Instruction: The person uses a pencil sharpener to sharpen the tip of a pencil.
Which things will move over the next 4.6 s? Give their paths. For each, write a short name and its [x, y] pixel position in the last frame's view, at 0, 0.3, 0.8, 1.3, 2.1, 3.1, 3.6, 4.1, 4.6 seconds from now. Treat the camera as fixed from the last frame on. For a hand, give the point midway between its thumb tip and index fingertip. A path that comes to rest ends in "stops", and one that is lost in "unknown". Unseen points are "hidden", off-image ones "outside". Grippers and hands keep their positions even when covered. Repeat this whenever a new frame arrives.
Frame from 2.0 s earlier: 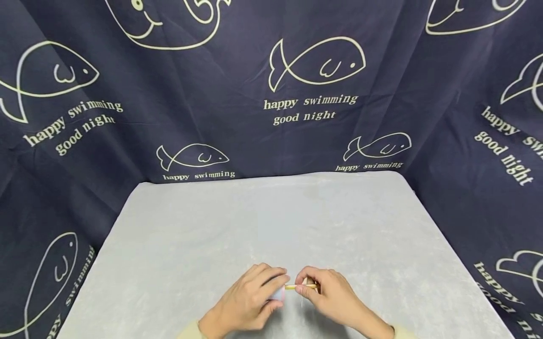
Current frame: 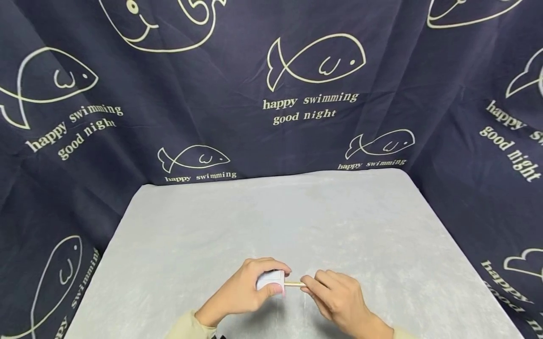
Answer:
pale blue and pink pencil sharpener: [271, 281] [276, 297] [284, 291] [271, 281] [281, 294] [280, 295] [276, 296] [274, 285] [277, 298]
yellow pencil: [300, 284] [303, 291] [309, 285] [297, 282] [307, 288] [301, 292] [303, 292] [301, 286] [304, 295]
left hand: [292, 282] [296, 293] [301, 288] [293, 280] [298, 292] [299, 293] [295, 293] [295, 284] [297, 297]
right hand: [308, 287] [304, 300] [307, 292] [305, 280] [301, 296] [305, 300] [304, 295] [307, 289] [300, 301]

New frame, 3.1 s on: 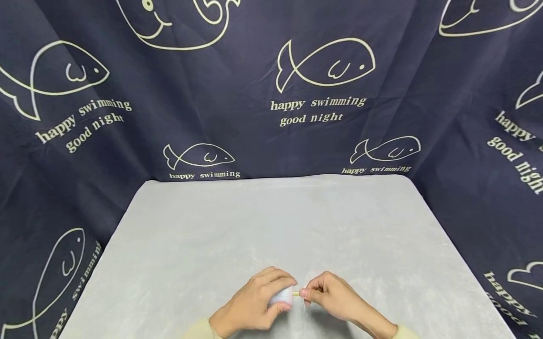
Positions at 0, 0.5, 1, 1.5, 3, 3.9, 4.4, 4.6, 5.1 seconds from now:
pale blue and pink pencil sharpener: [283, 297] [278, 297] [276, 286] [280, 299] [282, 303] [272, 292] [285, 312] [278, 301] [273, 298]
yellow pencil: [303, 294] [305, 294] [304, 288] [306, 297] [304, 299] [299, 295] [305, 307] [303, 294] [300, 301]
left hand: [302, 296] [297, 295] [298, 286] [299, 299] [298, 303] [294, 296] [301, 313] [296, 301] [296, 302]
right hand: [307, 302] [306, 298] [310, 291] [302, 303] [303, 305] [305, 295] [308, 312] [305, 299] [308, 300]

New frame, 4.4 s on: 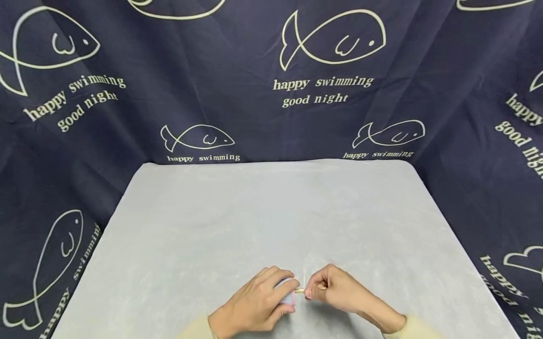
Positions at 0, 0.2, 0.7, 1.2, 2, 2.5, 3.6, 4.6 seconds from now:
pale blue and pink pencil sharpener: [288, 296] [280, 285] [276, 283] [289, 297] [291, 290] [276, 276] [284, 280] [285, 286]
yellow pencil: [307, 291] [306, 279] [304, 286] [313, 291] [317, 288] [305, 276] [313, 279] [312, 283]
left hand: [304, 297] [298, 285] [299, 287] [306, 295] [311, 293] [299, 279] [308, 281] [306, 286]
right hand: [310, 296] [307, 283] [311, 285] [310, 298] [313, 294] [313, 280] [318, 282] [313, 287]

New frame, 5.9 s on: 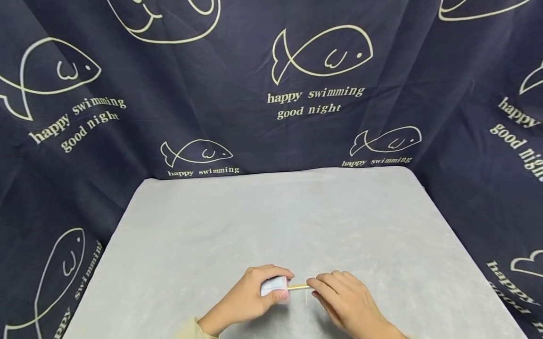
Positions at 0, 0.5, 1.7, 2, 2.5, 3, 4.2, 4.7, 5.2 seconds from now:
pale blue and pink pencil sharpener: [275, 286] [281, 297] [283, 299] [287, 301] [276, 288] [273, 289] [274, 294] [282, 302] [275, 297]
yellow pencil: [304, 287] [307, 300] [311, 293] [309, 300] [305, 286] [302, 290] [301, 296] [307, 298] [301, 298]
left hand: [298, 288] [304, 304] [305, 300] [306, 308] [299, 287] [298, 290] [298, 299] stops
right hand: [315, 290] [309, 303] [308, 297] [311, 304] [314, 289] [311, 290] [305, 299] [304, 306] [304, 302]

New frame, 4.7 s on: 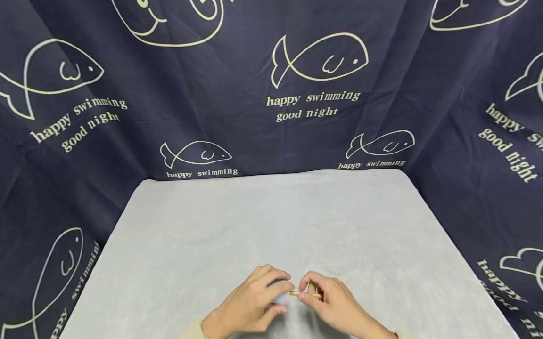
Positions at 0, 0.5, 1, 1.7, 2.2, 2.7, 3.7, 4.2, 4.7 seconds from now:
pale blue and pink pencil sharpener: [282, 298] [275, 293] [276, 305] [273, 292] [277, 285] [276, 284] [279, 279] [263, 262] [259, 249]
yellow pencil: [306, 295] [300, 293] [304, 298] [299, 291] [301, 281] [301, 282] [301, 281] [315, 264] [321, 246]
left hand: [299, 301] [297, 298] [296, 305] [295, 295] [294, 287] [299, 288] [292, 290] [276, 267] [266, 254]
right hand: [303, 302] [304, 297] [300, 303] [298, 293] [295, 286] [302, 288] [308, 285] [323, 270] [327, 254]

